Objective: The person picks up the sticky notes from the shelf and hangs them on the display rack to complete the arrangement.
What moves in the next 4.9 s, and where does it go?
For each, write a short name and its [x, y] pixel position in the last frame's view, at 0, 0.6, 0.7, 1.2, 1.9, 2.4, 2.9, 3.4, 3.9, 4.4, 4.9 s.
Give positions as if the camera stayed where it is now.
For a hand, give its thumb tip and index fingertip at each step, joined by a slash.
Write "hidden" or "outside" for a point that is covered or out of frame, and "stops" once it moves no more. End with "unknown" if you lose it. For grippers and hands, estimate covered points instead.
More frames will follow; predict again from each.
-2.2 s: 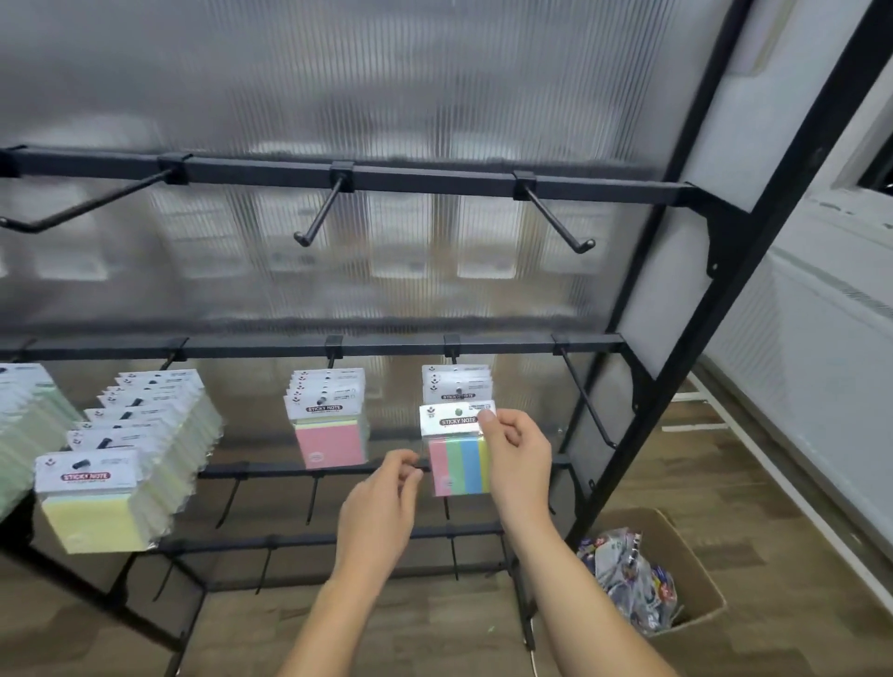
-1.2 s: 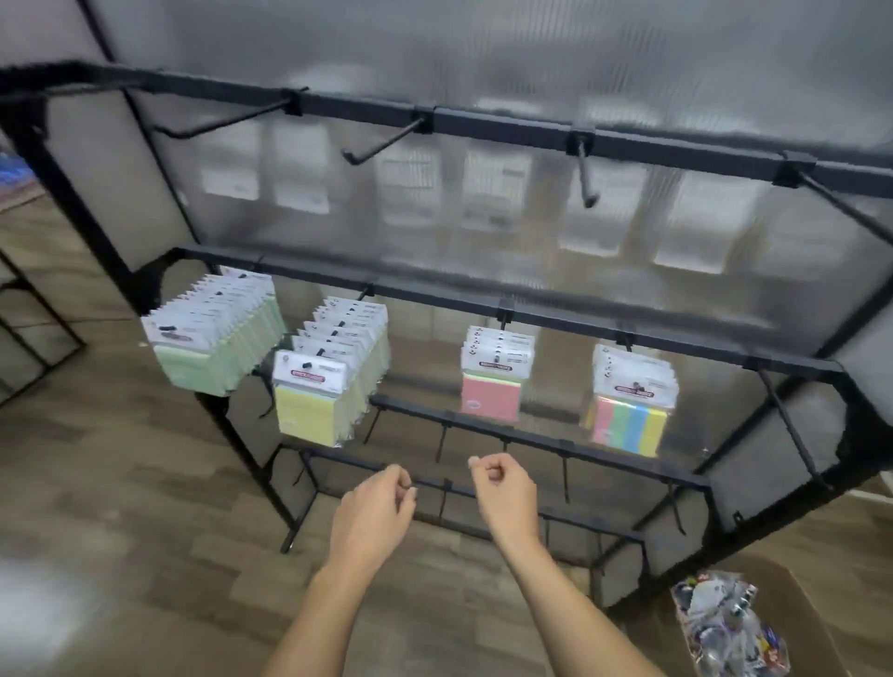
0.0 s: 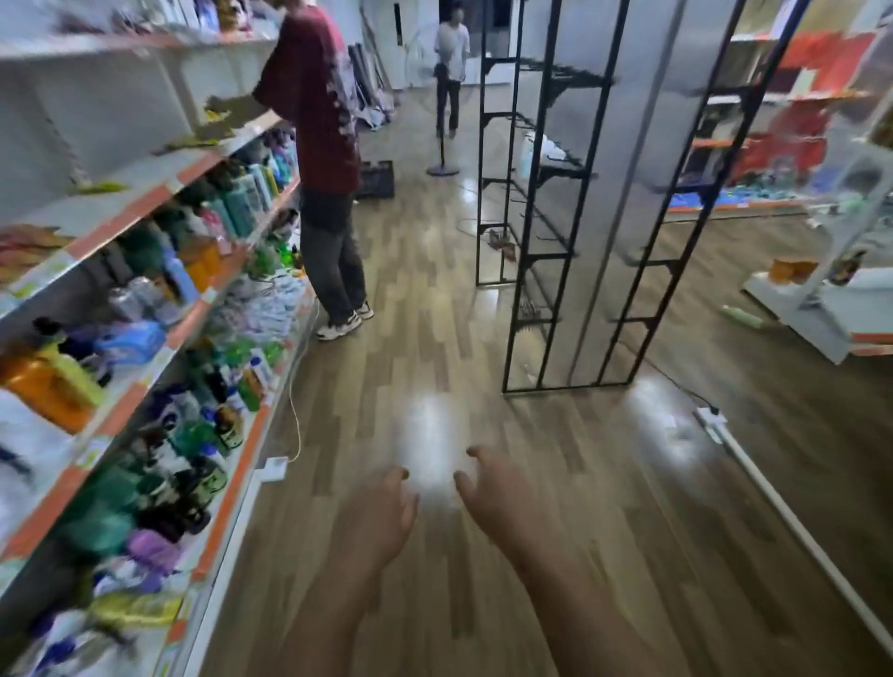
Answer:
pink sticky note pack: hidden hidden hidden [536, 158] [536, 158] [536, 158] [533, 157] [521, 150] [501, 159] [436, 205] [382, 271]
striped sticky note pack: hidden hidden hidden [528, 150] [528, 150] [528, 150] [529, 150] [518, 147] [506, 157] [460, 197] [420, 267]
striped sticky note pack: hidden hidden hidden hidden hidden hidden hidden hidden [515, 146] [478, 185] [440, 259]
left hand: [415, 490]/[407, 469] [403, 269]/[398, 264] [404, 249]/[401, 244] [421, 187]/[418, 183] [487, 158]/[489, 157] [517, 151]/[520, 146] [523, 148]/[523, 148] [513, 143]/[517, 143] [500, 151]/[508, 154] [462, 195]/[467, 189] [426, 260]/[432, 264]
right hand: [457, 471]/[468, 446] [426, 260]/[435, 254] [427, 246]/[437, 240] [437, 189]/[445, 188] [501, 158]/[515, 161] [527, 156]/[546, 157] [533, 159]/[533, 161] [523, 148]/[522, 153] [499, 160]/[498, 163] [432, 205]/[427, 208] [372, 268]/[371, 274]

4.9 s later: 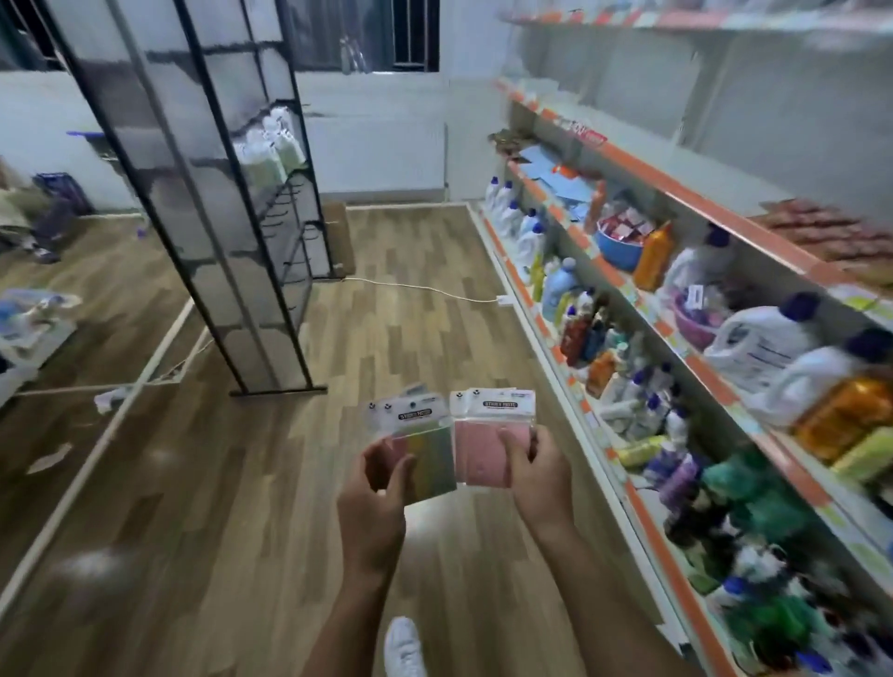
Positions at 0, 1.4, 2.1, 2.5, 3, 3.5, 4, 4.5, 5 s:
pink sticky note pack: [491, 441] [393, 132] [350, 104] [323, 103] [303, 100] [297, 93] [297, 93] hidden hidden
pink sticky note pack: [458, 440] [384, 152] [337, 135] [308, 144] [288, 142] [289, 143] [290, 135] [284, 142] [277, 145]
striped sticky note pack: [421, 452] [367, 151] [334, 129] [310, 129] [289, 128] [289, 127] [289, 123] stops
striped sticky note pack: [381, 420] [350, 142] [322, 120] [298, 119] [280, 118] [280, 118] [278, 115] [278, 119] [282, 111]
left hand: [410, 461]/[397, 447] [363, 152]/[359, 151] [337, 126]/[332, 126] [314, 125]/[306, 127] [293, 124]/[284, 126] [294, 126]/[287, 125] [289, 124]/[284, 121] [290, 125]/[283, 127] [294, 119]/[290, 119]
right hand: [506, 427]/[509, 443] [401, 140]/[402, 143] [349, 118]/[349, 120] [310, 114]/[311, 119] [286, 114]/[289, 116] [281, 114]/[281, 113] [286, 110]/[290, 115] [278, 115]/[283, 122] [286, 110]/[288, 117]

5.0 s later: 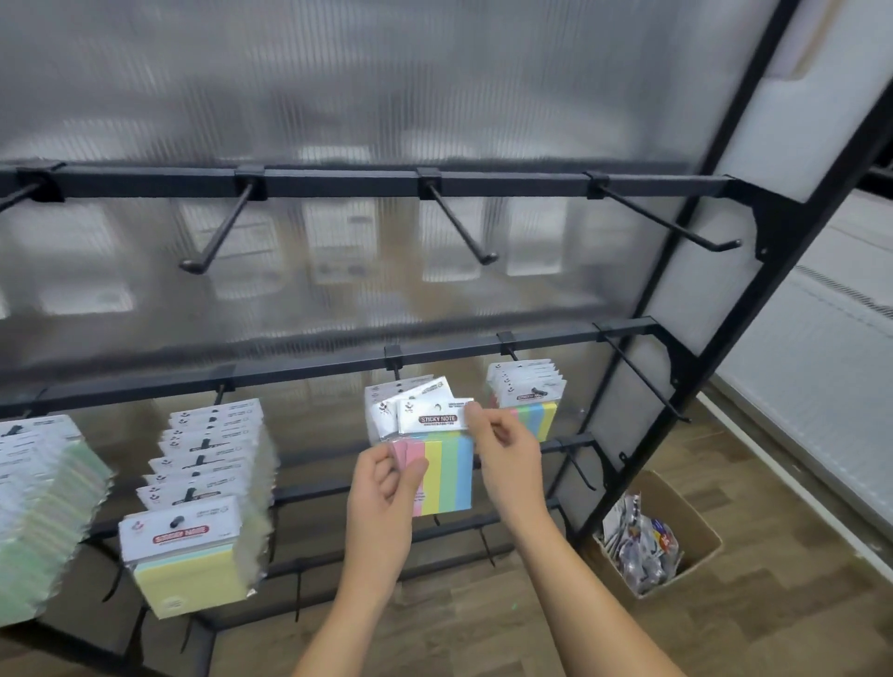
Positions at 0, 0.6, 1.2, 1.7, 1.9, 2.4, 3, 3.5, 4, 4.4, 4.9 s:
striped sticky note pack: [435, 462] [544, 431] [553, 411] hidden hidden hidden hidden hidden hidden hidden hidden
striped sticky note pack: [392, 422] [502, 444] [540, 457] [567, 445] [554, 432] [546, 429] [551, 426] hidden hidden hidden hidden
left hand: [421, 463]/[411, 449] [486, 452]/[485, 454] [520, 465]/[519, 460] [497, 467]/[493, 457] [484, 460]/[481, 451] [487, 482]/[483, 471] [440, 537]/[438, 538] outside unknown
right hand: [472, 409]/[466, 426] [563, 386]/[561, 403] [574, 401]/[573, 394] [574, 397]/[573, 419] [564, 389]/[568, 412] [555, 393]/[568, 417] [494, 464]/[495, 469] outside unknown

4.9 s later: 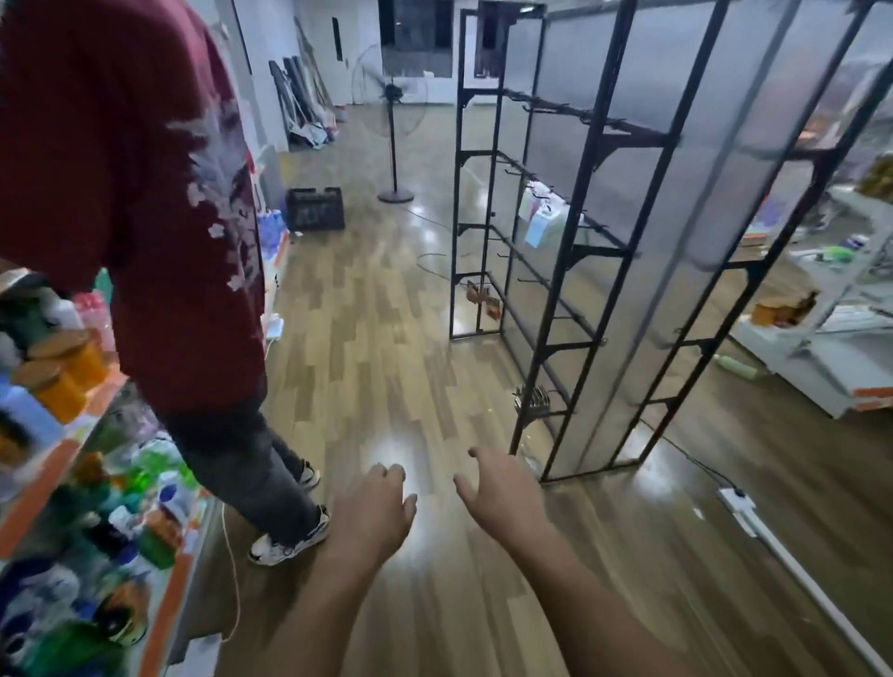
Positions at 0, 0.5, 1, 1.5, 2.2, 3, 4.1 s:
pink sticky note pack: hidden [541, 210] [541, 210] [541, 210] [539, 208] [514, 195] [438, 369]
striped sticky note pack: hidden [529, 203] [529, 203] [529, 203] [530, 204] [507, 187] [479, 341]
left hand: [416, 489]/[402, 473] [426, 300]/[416, 298] [466, 237]/[463, 236] [497, 216]/[498, 215] [525, 210]/[522, 207] [500, 192]/[501, 193] [482, 345]/[487, 340]
right hand: [456, 473]/[471, 448] [445, 293]/[455, 291] [487, 235]/[496, 238] [513, 220]/[527, 226] [539, 214]/[547, 222] [515, 204]/[513, 207] [436, 380]/[429, 385]

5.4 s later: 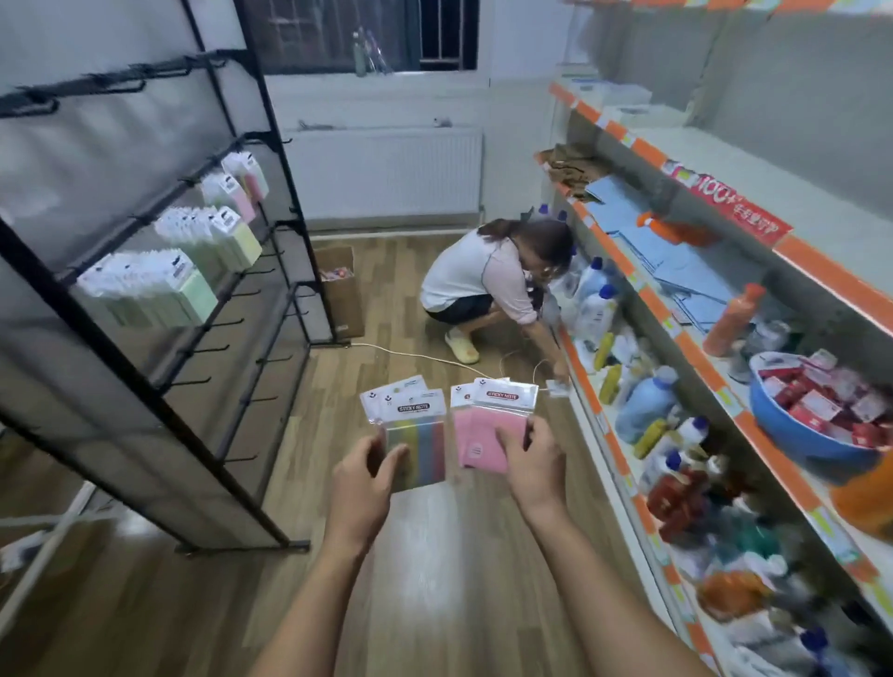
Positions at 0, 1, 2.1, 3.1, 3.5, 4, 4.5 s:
pink sticky note pack: [497, 427] [359, 202] [278, 202] [249, 183] [236, 173] hidden hidden
pink sticky note pack: [462, 426] [342, 211] [266, 216] [261, 210] [257, 202] [247, 191] [243, 178]
striped sticky note pack: [414, 442] [325, 214] [268, 209] [260, 204] [256, 199] [257, 192] [260, 185]
striped sticky note pack: [375, 410] [298, 214] [246, 212] [237, 208] [233, 201] [228, 195] [231, 185]
left hand: [400, 450]/[391, 462] [320, 225]/[321, 229] [274, 217]/[272, 219] [265, 212]/[261, 212] [262, 205]/[257, 206] [253, 200]/[250, 203] [260, 192]/[258, 193]
right hand: [503, 431]/[511, 431] [361, 205]/[364, 204] [278, 202]/[277, 203] [231, 172]/[248, 172] [239, 173]/[245, 182] [233, 168]/[241, 176] [245, 169]/[254, 181]

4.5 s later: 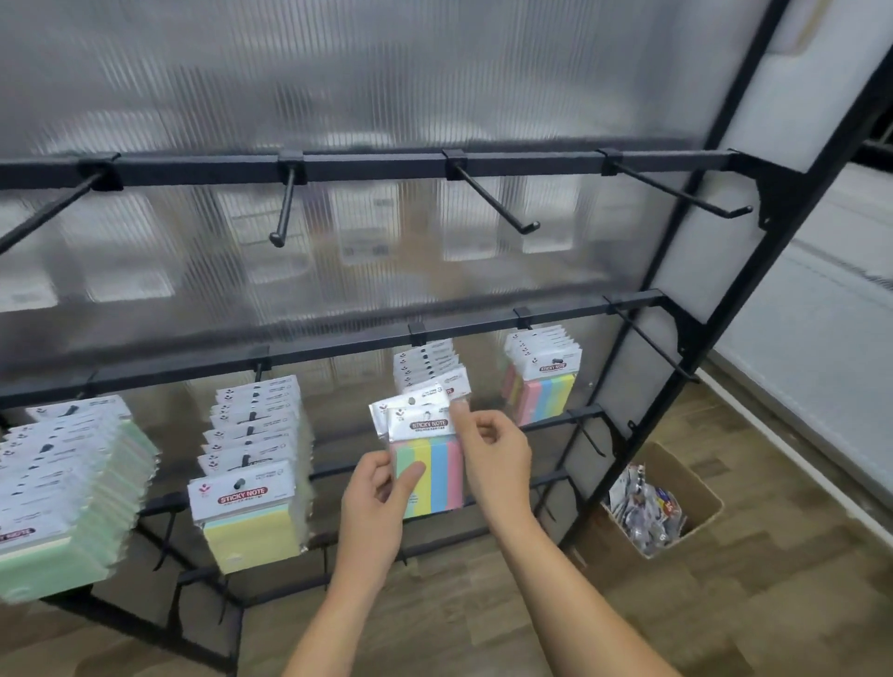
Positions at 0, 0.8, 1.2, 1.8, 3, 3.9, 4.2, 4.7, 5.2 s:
striped sticky note pack: [427, 462] [560, 389] [574, 360] hidden hidden hidden hidden hidden hidden
striped sticky note pack: [381, 422] [528, 433] [564, 417] [561, 397] hidden hidden hidden hidden hidden
left hand: [419, 470]/[411, 470] [519, 443]/[519, 450] [550, 443]/[547, 443] [499, 468]/[494, 459] outside unknown
right hand: [461, 405]/[462, 429] [572, 354]/[580, 355] [581, 372]/[582, 399] [579, 359]/[582, 386] outside unknown

